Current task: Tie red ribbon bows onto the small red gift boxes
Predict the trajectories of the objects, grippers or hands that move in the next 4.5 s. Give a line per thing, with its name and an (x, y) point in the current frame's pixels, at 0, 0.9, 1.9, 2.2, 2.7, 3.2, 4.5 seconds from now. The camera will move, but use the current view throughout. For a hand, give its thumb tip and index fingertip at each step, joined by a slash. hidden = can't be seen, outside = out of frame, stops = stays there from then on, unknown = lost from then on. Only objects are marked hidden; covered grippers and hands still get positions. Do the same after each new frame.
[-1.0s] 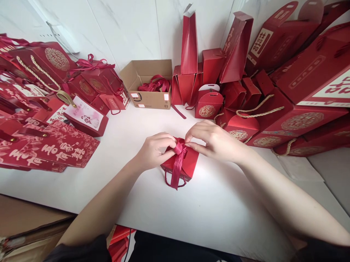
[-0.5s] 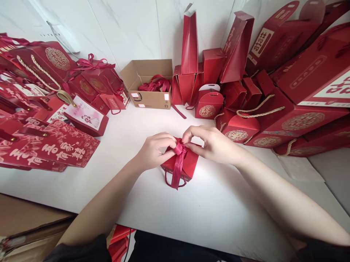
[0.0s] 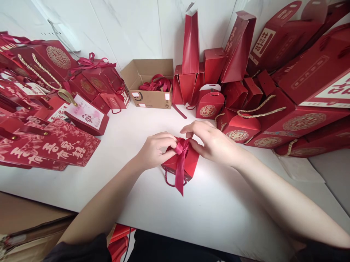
small red gift box with cord handle: (182, 162) (183, 161) (184, 160) (184, 160) (183, 160) (182, 160) (172, 160)
red satin ribbon: (180, 154) (186, 147) (178, 157) (178, 156) (180, 156) (176, 157) (174, 154)
left hand: (176, 149)/(178, 154) (174, 149)/(178, 154) (166, 165)/(161, 178) (167, 164)/(164, 170) (179, 159)/(168, 163) (175, 164)/(162, 168) (169, 152)/(159, 159)
right hand: (192, 141)/(182, 138) (220, 130)/(208, 124) (190, 144)/(187, 141) (193, 141)/(188, 139) (190, 147)/(186, 146) (193, 145)/(187, 145) (184, 153)/(199, 158)

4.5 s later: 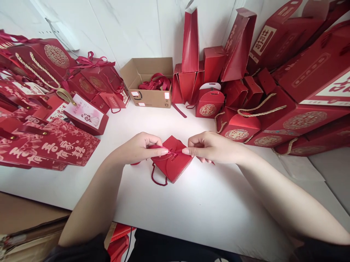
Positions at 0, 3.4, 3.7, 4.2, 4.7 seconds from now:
small red gift box with cord handle: (172, 159) (176, 158) (179, 156) (186, 148) (188, 151)
red satin ribbon: (173, 153) (178, 148) (178, 149) (181, 142) (186, 145)
left hand: (168, 151)/(159, 158) (165, 146)/(157, 160) (173, 165)/(164, 179) (173, 140)/(165, 153) (173, 146)/(167, 156)
right hand: (184, 152)/(198, 158) (200, 122)/(197, 125) (191, 131)/(200, 145) (190, 156)/(203, 157) (201, 147)/(211, 149)

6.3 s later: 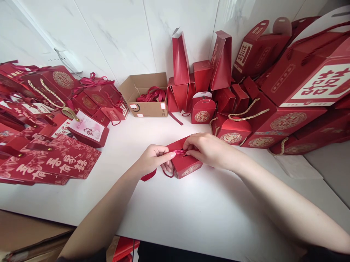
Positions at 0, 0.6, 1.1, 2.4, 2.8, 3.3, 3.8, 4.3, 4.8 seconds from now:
red satin ribbon: (180, 152) (180, 153) (181, 152) (184, 152) (184, 153) (187, 155) (179, 154) (178, 156) (176, 156)
left hand: (177, 153)/(169, 165) (176, 154)/(169, 165) (177, 155)/(171, 164) (174, 150)/(166, 163) (174, 152)/(165, 164) (175, 158)/(163, 167) (167, 157)/(160, 169) (171, 157)/(156, 165) (163, 160)/(163, 167)
right hand: (191, 150)/(189, 153) (188, 153)/(186, 154) (190, 151)/(189, 152) (192, 135)/(203, 148) (196, 155)/(207, 159) (201, 149)/(204, 153) (198, 145)/(203, 148) (189, 151)/(202, 152) (192, 151)/(206, 152)

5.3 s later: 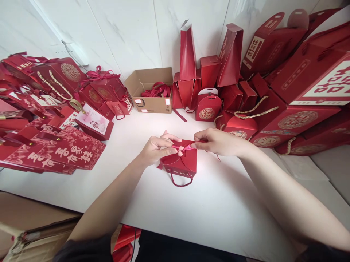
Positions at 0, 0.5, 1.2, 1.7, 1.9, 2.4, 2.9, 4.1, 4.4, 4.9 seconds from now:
red satin ribbon: (182, 148) (182, 148) (179, 146) (176, 151) (175, 151) (173, 156) (175, 154) (176, 150) (175, 152) (175, 156)
left hand: (178, 151)/(180, 153) (179, 148)/(178, 152) (177, 149)/(177, 142) (181, 155)/(180, 151) (181, 156)/(178, 152) (181, 150)/(180, 154) (182, 153)/(180, 155) (159, 141)/(153, 153) (169, 149)/(160, 157) (163, 160)/(161, 166)
right hand: (191, 146)/(205, 148) (191, 146)/(202, 151) (191, 147)/(192, 150) (186, 151)/(179, 151) (183, 150)/(175, 151) (182, 151)/(178, 147) (184, 147)/(182, 150) (199, 149)/(200, 145) (184, 147)/(199, 152) (189, 151)/(202, 152)

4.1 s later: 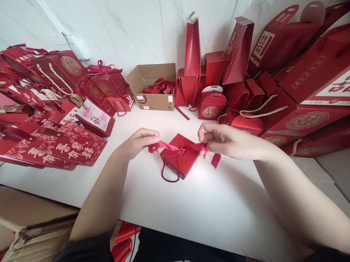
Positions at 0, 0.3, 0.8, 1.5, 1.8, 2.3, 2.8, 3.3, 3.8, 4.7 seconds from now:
red satin ribbon: (180, 148) (178, 150) (178, 154) (184, 149) (183, 149) (181, 149) (176, 155) (180, 151) (177, 154) (173, 154)
left hand: (162, 138)/(156, 150) (172, 147)/(162, 155) (165, 158)/(164, 164) (185, 150)/(182, 154) (182, 148)/(183, 152) (174, 147)/(175, 149) (171, 159)/(161, 163) (174, 152)/(174, 156) (183, 149)/(183, 149) (171, 150)/(165, 158)
right hand: (203, 148)/(204, 144) (188, 145)/(202, 151) (192, 150)/(206, 151) (191, 148)/(201, 153) (191, 148)/(203, 153) (192, 147)/(204, 152) (188, 148)/(206, 152) (191, 147)/(205, 150) (191, 146)/(202, 151) (190, 146)/(205, 149)

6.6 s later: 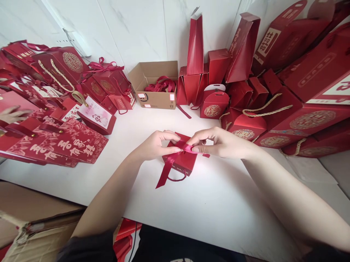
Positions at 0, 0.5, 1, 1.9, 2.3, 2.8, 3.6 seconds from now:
red satin ribbon: (179, 150) (178, 149) (179, 147) (176, 150) (177, 150) (175, 148) (172, 154)
left hand: (180, 150)/(184, 145) (181, 150)/(186, 147) (183, 149)/(185, 145) (180, 155)/(178, 152) (182, 154)/(182, 150) stops
right hand: (194, 151)/(185, 150) (188, 146)/(176, 142) (190, 147)/(183, 140) (193, 149)/(206, 156) (189, 152)/(184, 153) (186, 149)/(173, 148) (187, 154)/(175, 150)

